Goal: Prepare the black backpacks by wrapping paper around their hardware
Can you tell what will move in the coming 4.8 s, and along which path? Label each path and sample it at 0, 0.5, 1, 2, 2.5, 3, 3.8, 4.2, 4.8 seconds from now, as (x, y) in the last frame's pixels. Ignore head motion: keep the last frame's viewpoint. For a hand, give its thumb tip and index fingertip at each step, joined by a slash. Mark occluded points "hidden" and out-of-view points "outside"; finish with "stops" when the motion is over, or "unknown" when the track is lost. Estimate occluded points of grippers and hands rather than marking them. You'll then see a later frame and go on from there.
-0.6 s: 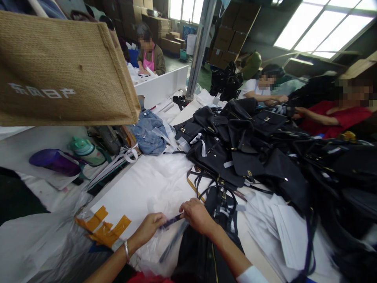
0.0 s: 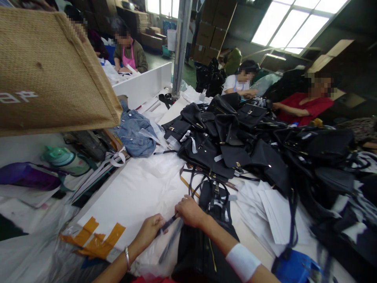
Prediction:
black backpack with gold zipper: (209, 240) (210, 235) (210, 232) (210, 230) (220, 246) (236, 271) outside outside outside
clear plastic strap sleeve: (163, 227) (173, 223) (176, 212) (180, 209) (178, 221) (176, 240) outside outside outside
left hand: (167, 220)/(165, 228) (175, 215)/(173, 224) (175, 205)/(176, 211) (183, 204)/(182, 208) unknown
right hand: (178, 215)/(178, 215) (182, 212)/(181, 213) (187, 203)/(192, 203) (184, 194)/(189, 199) unknown

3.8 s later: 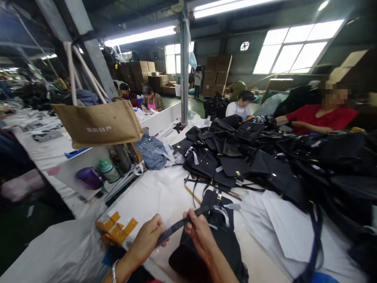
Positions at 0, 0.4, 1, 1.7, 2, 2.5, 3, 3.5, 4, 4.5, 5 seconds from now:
black backpack with gold zipper: (212, 245) (220, 247) (225, 253) (216, 232) (214, 232) (215, 237) (219, 233) (218, 225) (219, 221) stops
clear plastic strap sleeve: (168, 233) (167, 243) (181, 248) (183, 226) (179, 225) (180, 231) (191, 224) (191, 214) (197, 210) (202, 206) (204, 207)
left hand: (167, 223)/(164, 229) (163, 244)/(163, 248) (176, 238)/(178, 243) (184, 215)/(182, 223) (180, 215)/(177, 224) (180, 219)/(178, 227) (187, 215)/(186, 223) (190, 208)/(188, 214) (194, 203)/(192, 209) (199, 200)/(198, 205) (201, 201)/(200, 206)
right hand: (191, 210)/(188, 217) (190, 217)/(184, 221) (193, 226)/(185, 235) (199, 210)/(196, 210) (192, 208)/(189, 210) (195, 212)/(195, 214) (197, 214)/(193, 216) (198, 206)/(197, 208) (203, 200)/(198, 203) (209, 200)/(206, 208) (219, 199)/(216, 210)

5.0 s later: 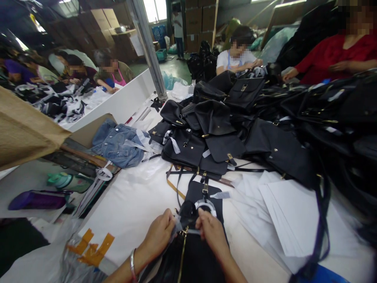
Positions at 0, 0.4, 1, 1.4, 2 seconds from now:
black backpack with gold zipper: (198, 242) (199, 233) (201, 233) (200, 234) (201, 229)
clear plastic strap sleeve: (177, 225) (181, 213) (184, 213) (188, 214) hidden
left hand: (174, 216)/(173, 223) (176, 206)/(176, 212) (180, 208)/(180, 211) (184, 209)/(186, 209) (193, 207)/(195, 208)
right hand: (198, 211)/(195, 224) (191, 203)/(184, 203) (192, 207)/(186, 209) (197, 213)/(190, 207) (209, 218)/(202, 206)

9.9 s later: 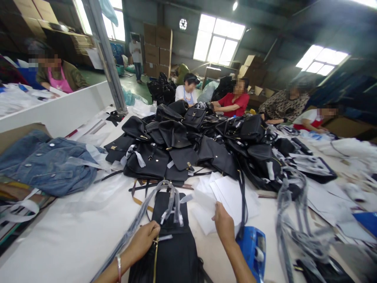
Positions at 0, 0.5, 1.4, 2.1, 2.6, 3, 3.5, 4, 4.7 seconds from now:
black backpack with gold zipper: (168, 252) outside outside (164, 276) outside (150, 277) (155, 281) (158, 276) (166, 277)
white wrapping paper sheet: (206, 212) (172, 233) outside (179, 245) (156, 278) (140, 274) (142, 269) (142, 268) (149, 267)
left hand: (159, 227)/(159, 235) (166, 238)/(169, 233) (145, 282)/(146, 274) (151, 272)/(154, 260) (141, 276)/(147, 272) outside/(150, 250) (144, 264)/(152, 246) (140, 258)/(151, 242) (154, 256)/(159, 244)
right hand: (217, 211)/(214, 204) (192, 242)/(189, 245) (173, 271)/(176, 260) (189, 237)/(188, 227) (161, 251)/(160, 238) (155, 251)/(156, 237) (149, 248)/(151, 245) (150, 242)/(153, 244) (170, 252)/(161, 247)

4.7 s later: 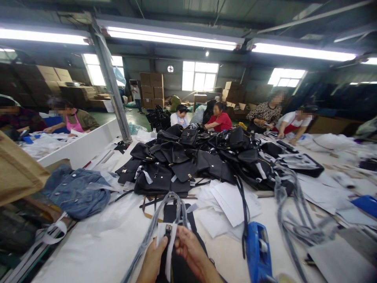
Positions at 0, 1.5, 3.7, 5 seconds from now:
black backpack with gold zipper: (180, 252) (184, 259) (194, 249) (186, 261)
white wrapping paper sheet: (166, 245) (172, 239) (184, 253) (171, 257)
right hand: (180, 231)/(173, 232) (179, 234)/(179, 238) outside (182, 241)/(180, 240)

